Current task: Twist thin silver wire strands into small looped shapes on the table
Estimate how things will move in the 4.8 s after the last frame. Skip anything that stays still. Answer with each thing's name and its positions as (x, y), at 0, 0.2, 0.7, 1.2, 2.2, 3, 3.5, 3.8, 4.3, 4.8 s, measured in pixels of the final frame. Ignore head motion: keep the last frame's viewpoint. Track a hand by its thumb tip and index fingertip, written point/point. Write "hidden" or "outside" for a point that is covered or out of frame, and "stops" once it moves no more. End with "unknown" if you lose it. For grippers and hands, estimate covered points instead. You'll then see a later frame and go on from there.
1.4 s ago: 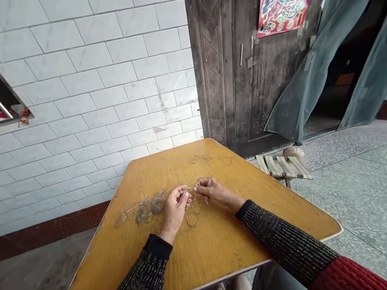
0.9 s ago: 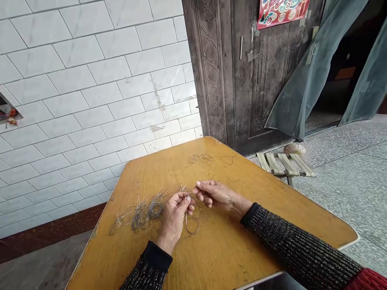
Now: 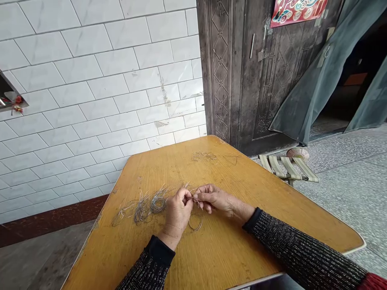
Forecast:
thin silver wire strand: (194, 197) (198, 191) (194, 188) (194, 188) (193, 186) (194, 188) (193, 188) (190, 186) (195, 189) (193, 188)
left hand: (191, 198)/(191, 202) (193, 195)/(190, 197) (187, 189)/(186, 194) (185, 188)/(183, 193) (189, 191)/(187, 193) (188, 191)/(188, 190) (189, 190)/(191, 195) (187, 189)/(186, 194) (193, 193)/(193, 200) (191, 191)/(192, 198)
right hand: (194, 195)/(198, 203) (198, 189)/(203, 196) (201, 186)/(200, 192) (199, 185)/(199, 192) (198, 188)/(196, 193) (198, 191)/(194, 195) (195, 192)/(191, 195) (197, 186)/(195, 183) (200, 184)/(201, 185) (198, 188)/(196, 179)

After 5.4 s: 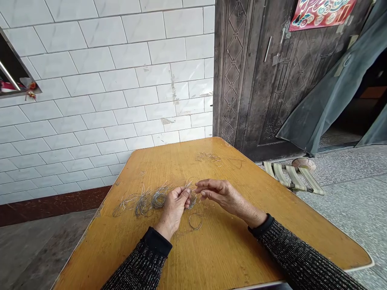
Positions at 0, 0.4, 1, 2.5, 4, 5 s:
left hand: (192, 189)/(192, 195) (194, 190)/(193, 198) (196, 192)/(194, 198) (192, 190)/(193, 188) (193, 194)/(191, 196) (195, 198)/(197, 202)
right hand: (203, 192)/(196, 186) (206, 186)/(204, 181) (200, 188)/(205, 189) (202, 185)/(206, 186) (211, 184)/(203, 180) (207, 185)/(203, 185)

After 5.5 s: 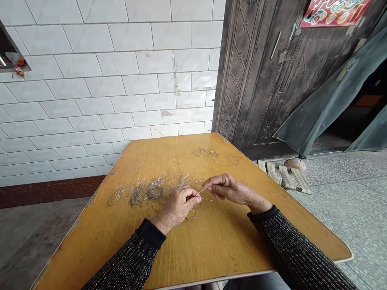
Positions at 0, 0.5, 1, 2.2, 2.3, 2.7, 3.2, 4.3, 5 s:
thin silver wire strand: (201, 192) (201, 196) (200, 197) (198, 196) (197, 196) (197, 197) (196, 186) (197, 185) (190, 186)
left hand: (200, 198)/(199, 203) (200, 204)/(200, 208) (199, 206)/(197, 208) (198, 205)/(193, 206) (198, 205)/(193, 206) (199, 203)/(195, 202) (197, 192)/(192, 193) (197, 190)/(194, 185) (187, 181)/(185, 184)
right hand: (208, 187)/(202, 193) (212, 191)/(200, 196) (208, 190)/(201, 197) (208, 190)/(207, 197) (207, 191)/(208, 197) (202, 191)/(199, 194) (200, 182)/(198, 176) (195, 187)/(201, 192) (192, 196)/(194, 195)

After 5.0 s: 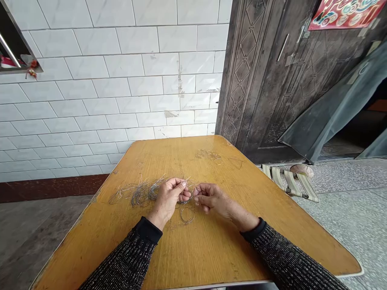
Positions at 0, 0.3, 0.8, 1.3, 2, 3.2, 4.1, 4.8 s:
left hand: (188, 183)/(187, 186) (188, 182)/(185, 185) (187, 181)/(186, 185) (190, 186)/(190, 189) (186, 188)/(186, 187) (190, 187)/(190, 193) (194, 188)/(192, 190) (191, 187)/(189, 188)
right hand: (193, 198)/(195, 198) (193, 198)/(192, 196) (192, 191)/(193, 193) (196, 184)/(200, 190) (197, 184)/(195, 190) (188, 199)/(193, 201) (195, 183)/(192, 185) (193, 186)/(200, 192)

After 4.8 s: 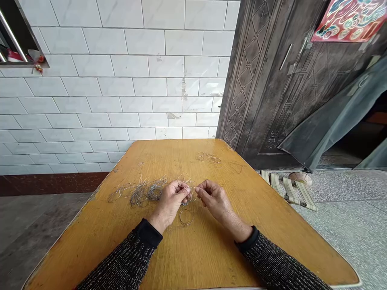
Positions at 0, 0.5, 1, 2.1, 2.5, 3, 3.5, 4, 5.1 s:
left hand: (192, 189)/(189, 190) (193, 191)/(190, 190) (191, 192)/(188, 191) (192, 193)/(188, 191) (195, 195)/(191, 188) (196, 196)/(193, 195) (197, 197)/(195, 198) (200, 200)/(195, 199) (202, 203)/(194, 201)
right hand: (194, 188)/(200, 195) (195, 190)/(199, 197) (194, 191)/(196, 200) (189, 200)/(189, 194) (193, 191)/(195, 193) (194, 190)/(198, 194) (193, 192)/(197, 196) (195, 188)/(200, 197) (197, 185)/(202, 196)

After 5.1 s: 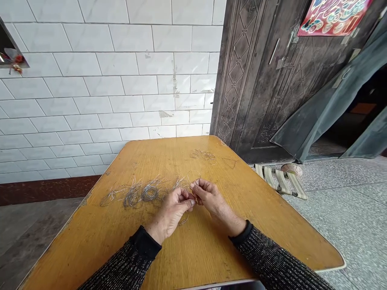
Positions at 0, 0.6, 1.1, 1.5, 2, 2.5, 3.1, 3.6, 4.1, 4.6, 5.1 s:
left hand: (196, 201)/(188, 200) (198, 203)/(189, 200) (184, 186)/(181, 190) (184, 185)/(181, 188) (186, 190)/(180, 189) (186, 190)/(180, 189) (186, 187)/(187, 190) (179, 183)/(179, 187) (178, 180)/(183, 191) (185, 186)/(188, 197) (193, 198)/(193, 201)
right hand: (189, 184)/(195, 194) (190, 186)/(196, 195) (188, 185)/(188, 190) (187, 190)/(193, 194) (186, 192)/(193, 195) (188, 192)/(191, 198) (184, 190)/(188, 192) (184, 195)/(190, 200) (185, 191)/(192, 198) (186, 188)/(191, 198) (190, 186)/(195, 196)

